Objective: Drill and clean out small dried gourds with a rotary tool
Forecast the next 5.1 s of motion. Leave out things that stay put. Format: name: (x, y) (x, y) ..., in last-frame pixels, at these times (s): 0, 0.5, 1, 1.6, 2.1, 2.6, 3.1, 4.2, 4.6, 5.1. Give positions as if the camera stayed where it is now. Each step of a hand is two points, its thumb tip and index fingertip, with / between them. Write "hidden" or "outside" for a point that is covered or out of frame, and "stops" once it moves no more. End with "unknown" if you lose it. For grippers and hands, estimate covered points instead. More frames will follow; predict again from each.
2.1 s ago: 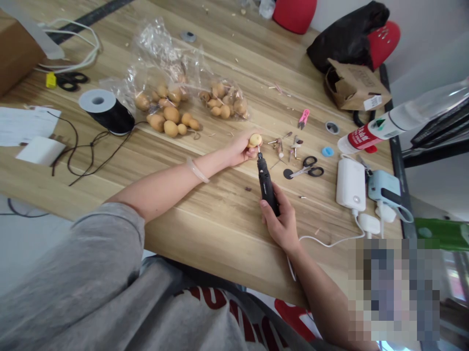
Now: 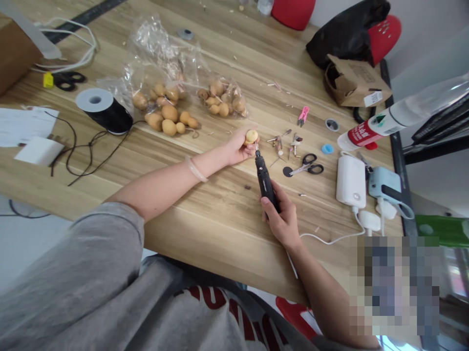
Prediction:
black rotary tool: (265, 182) (265, 182) (265, 183) (265, 183) (272, 183) (276, 182) (274, 181) (281, 174) stops
small pale yellow gourd: (251, 137) (253, 137) (253, 139) (253, 139) (249, 138) (249, 135) (242, 125) (238, 123) (242, 124) (236, 125)
left hand: (257, 128)/(253, 136) (258, 129)/(255, 138) (259, 130)/(256, 139) (259, 130)/(255, 138) (254, 128)/(252, 134) (257, 122)/(257, 133) (251, 105)/(246, 123) (254, 121)/(246, 121) (242, 109)/(246, 117) (239, 113)/(242, 113)
right hand: (262, 198)/(264, 179) (262, 198)/(265, 180) (261, 198)/(264, 180) (261, 198)/(264, 179) (277, 188)/(265, 178) (285, 180)/(267, 177) (281, 186)/(267, 174) (279, 188)/(281, 167) (279, 186)/(277, 171) (279, 186)/(277, 171)

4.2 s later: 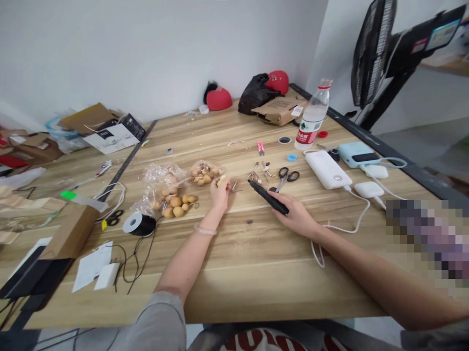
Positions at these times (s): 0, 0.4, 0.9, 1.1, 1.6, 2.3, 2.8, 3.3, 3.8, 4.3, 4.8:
left hand: (230, 176)/(225, 180) (219, 173)/(224, 176) (219, 176)/(220, 176) (219, 176)/(220, 176) (220, 176)/(221, 176) (221, 176)/(221, 176) (220, 173)/(221, 175) (223, 176)/(222, 176) (227, 178)/(222, 176) (234, 181)/(226, 177) (233, 183)/(227, 176)

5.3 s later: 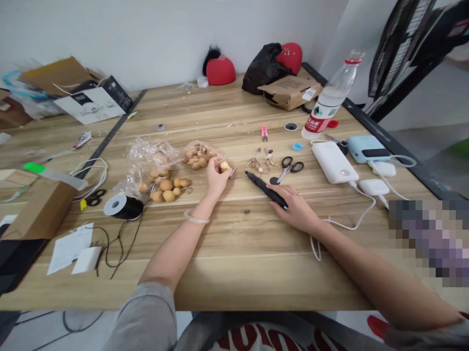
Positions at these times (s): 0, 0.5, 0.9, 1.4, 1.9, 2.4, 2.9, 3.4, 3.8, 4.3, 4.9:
black rotary tool: (267, 190) (267, 189) (268, 189) (267, 191) (268, 190) (267, 190) (268, 190) (268, 190) (275, 182) stops
left hand: (232, 169)/(223, 158) (238, 178)/(239, 176) (241, 177)/(240, 181) (218, 158)/(220, 160) (233, 167)/(235, 169) (244, 178)/(247, 180) (246, 178)/(245, 180) (244, 177)/(246, 176) (239, 178)/(247, 180) (239, 173)/(242, 172) (182, 199)/(182, 192)
right hand: (273, 201)/(266, 187) (273, 201)/(265, 187) (273, 201)/(265, 187) (273, 201)/(265, 187) (273, 202)/(265, 187) (273, 201)/(265, 188) (273, 201)/(265, 187) (273, 201)/(265, 187) (281, 191)/(277, 181) stops

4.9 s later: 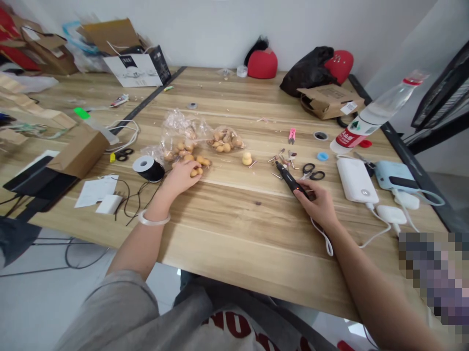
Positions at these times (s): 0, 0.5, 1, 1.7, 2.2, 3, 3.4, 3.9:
small tan gourd: (196, 172) (215, 180) (213, 185) (210, 181) (212, 183) (216, 177) (211, 173) (199, 167)
left hand: (200, 175)/(201, 170) (216, 170)/(222, 170) (219, 171)/(218, 176) (217, 165)/(215, 172) (227, 183)/(222, 180) (217, 173)/(220, 166) (221, 178)/(217, 170) (193, 165)/(194, 155)

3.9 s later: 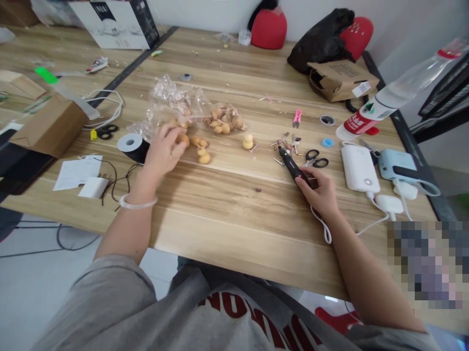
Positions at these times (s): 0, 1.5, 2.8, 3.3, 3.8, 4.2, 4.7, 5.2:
larger long-necked gourd: (182, 140) (167, 132) (228, 173) (231, 178) (227, 173) (222, 178) (224, 185) (226, 189)
left hand: (188, 147)/(189, 136) (152, 121)/(174, 136) (226, 188)/(224, 164) (226, 182)/(223, 178) (222, 166)/(228, 168) (227, 163)/(232, 174) (227, 172)/(232, 172) (230, 178)/(236, 174)

